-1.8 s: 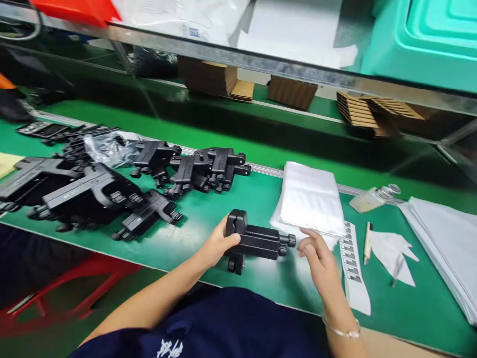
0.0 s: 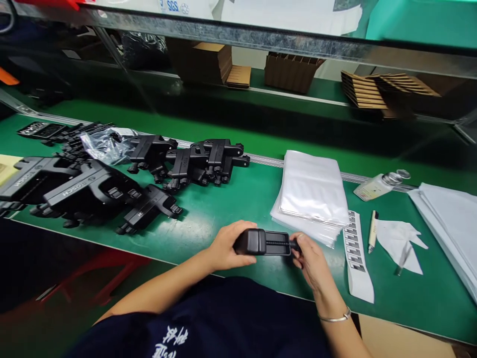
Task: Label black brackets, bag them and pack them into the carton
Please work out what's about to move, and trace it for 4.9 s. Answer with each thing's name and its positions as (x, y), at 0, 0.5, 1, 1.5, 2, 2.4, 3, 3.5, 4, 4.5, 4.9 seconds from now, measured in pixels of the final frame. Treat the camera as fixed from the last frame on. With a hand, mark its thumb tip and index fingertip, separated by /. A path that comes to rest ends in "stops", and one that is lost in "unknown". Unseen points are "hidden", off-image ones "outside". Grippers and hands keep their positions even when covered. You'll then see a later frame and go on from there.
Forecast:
black bracket with knobs: (262, 243) (264, 240) (266, 240) (266, 241) (270, 235) (270, 243) (267, 238) (266, 243) (269, 245) (262, 239) (266, 241)
left hand: (257, 258)/(256, 226) (255, 238)/(253, 218) (251, 229)/(254, 213) (246, 248)/(253, 223) (255, 242)/(256, 219) (247, 261)/(253, 226) (248, 244)/(252, 221) (242, 266)/(252, 224) (256, 258)/(258, 228) (253, 247)/(249, 221) (255, 250)/(252, 225)
right hand: (297, 233)/(287, 241) (297, 239)/(291, 242) (297, 248)/(295, 233) (296, 257)/(293, 237) (295, 252)/(297, 229) (288, 259)/(297, 235) (303, 251)/(300, 234) (287, 260)/(291, 235) (290, 261)/(289, 231) (305, 238)/(298, 253) (306, 238)/(296, 240)

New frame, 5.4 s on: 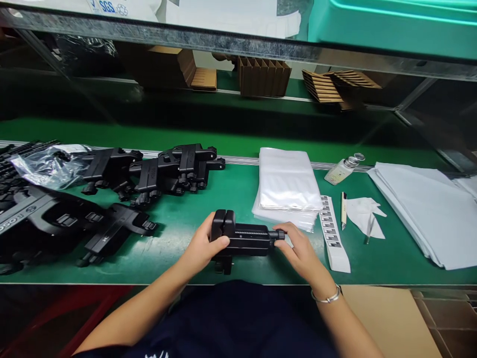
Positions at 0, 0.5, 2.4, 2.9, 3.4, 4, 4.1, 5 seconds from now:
black bracket with knobs: (242, 239) (240, 240) (266, 230) (263, 237) (257, 235) (241, 235) (237, 235) (228, 223)
left hand: (230, 236)/(229, 220) (229, 240)/(226, 222) (251, 235)/(255, 194) (248, 220)/(254, 202) (229, 240)/(238, 211) (231, 209)/(241, 221) (234, 209)/(244, 219) (260, 227)/(260, 221)
right hand: (278, 238)/(273, 231) (276, 236)/(272, 231) (282, 216)/(269, 213) unknown

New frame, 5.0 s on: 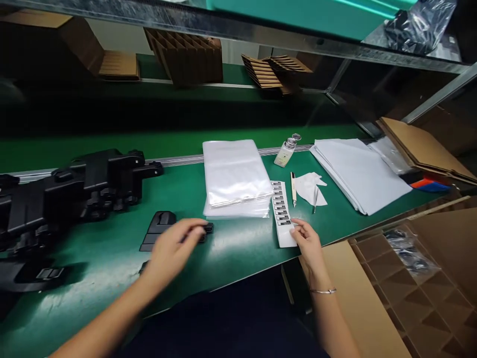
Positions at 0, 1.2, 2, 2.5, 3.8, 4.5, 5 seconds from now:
black bracket with knobs: (170, 235) (172, 236) (190, 247) (188, 247) (195, 246) (215, 240) (266, 219)
strip of barcode labels: (282, 214) (278, 222) (270, 225) stops
small barcode label: hidden (284, 235) (195, 244) (195, 245) (202, 244) (225, 242) (272, 222)
left hand: (203, 230)/(206, 223) (273, 252)/(277, 229) (176, 244)/(187, 225) (176, 245)/(186, 225) (194, 262)/(207, 248) (184, 202)/(193, 201) (229, 186)/(232, 189)
right hand: (292, 229)/(291, 221) (291, 239)/(289, 238) (198, 236)/(203, 245) (200, 237)/(204, 245) (214, 241)/(206, 229) (239, 248)/(227, 237) (282, 239)/(280, 225)

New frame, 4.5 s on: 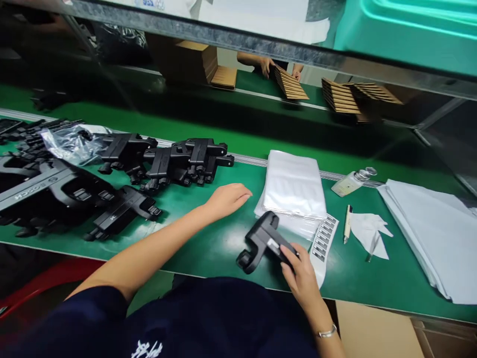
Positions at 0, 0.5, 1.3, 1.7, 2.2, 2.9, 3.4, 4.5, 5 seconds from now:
black bracket with knobs: (267, 241) (321, 244) (357, 237) (358, 243) (352, 243) (263, 233) (272, 232) (290, 237) (292, 255)
small barcode label: (274, 247) (326, 250) (367, 246) (367, 253) (358, 251) (264, 240) hidden hidden hidden
clear plastic bag: hidden (297, 184) (298, 187) (299, 187) (299, 190) (224, 208) (224, 208) (222, 219) (217, 218)
left hand: (251, 197)/(254, 198) (286, 196)/(286, 200) (281, 210)/(286, 205) (281, 202)/(279, 204) (278, 186)/(278, 189) (227, 241)/(248, 243) (224, 222)/(241, 227) (236, 262)/(242, 239) (222, 251)/(220, 255)
right hand: (284, 259)/(279, 244) (331, 272)/(337, 258) (359, 270)/(373, 255) (362, 276)/(372, 261) (354, 275)/(362, 258) (279, 257)/(279, 241) (287, 243)/(285, 229) (304, 250)/(292, 236) unknown

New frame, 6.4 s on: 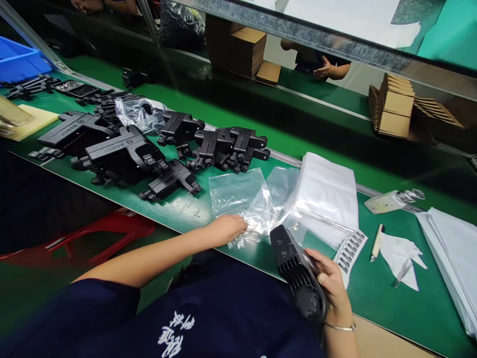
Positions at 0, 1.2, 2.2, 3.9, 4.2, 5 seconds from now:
black bracket with knobs: (298, 271) (275, 222) (285, 235) hidden hidden hidden
black bracket with knobs: (118, 155) (118, 155) (118, 155) (118, 155) (134, 147) (240, 207)
clear plastic bag: (240, 204) (276, 220) (284, 238) hidden hidden hidden
left hand: (242, 230)/(240, 236) (322, 287)/(311, 281) (269, 241)/(278, 197) (290, 243)/(296, 236) (134, 149)/(141, 136) unknown
right hand: (319, 274)/(306, 252) (290, 246)/(291, 235) (281, 251)/(289, 225) unknown

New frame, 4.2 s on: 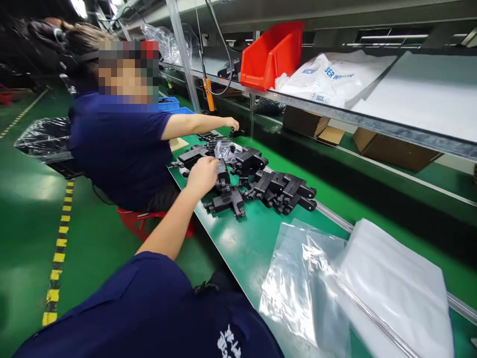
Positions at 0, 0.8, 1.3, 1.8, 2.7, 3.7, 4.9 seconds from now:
black bracket with knobs: (218, 174) (283, 251) (353, 331) (348, 325) (343, 310) (325, 285) (327, 281)
white wiping cloth: outside outside outside outside outside outside (343, 288)

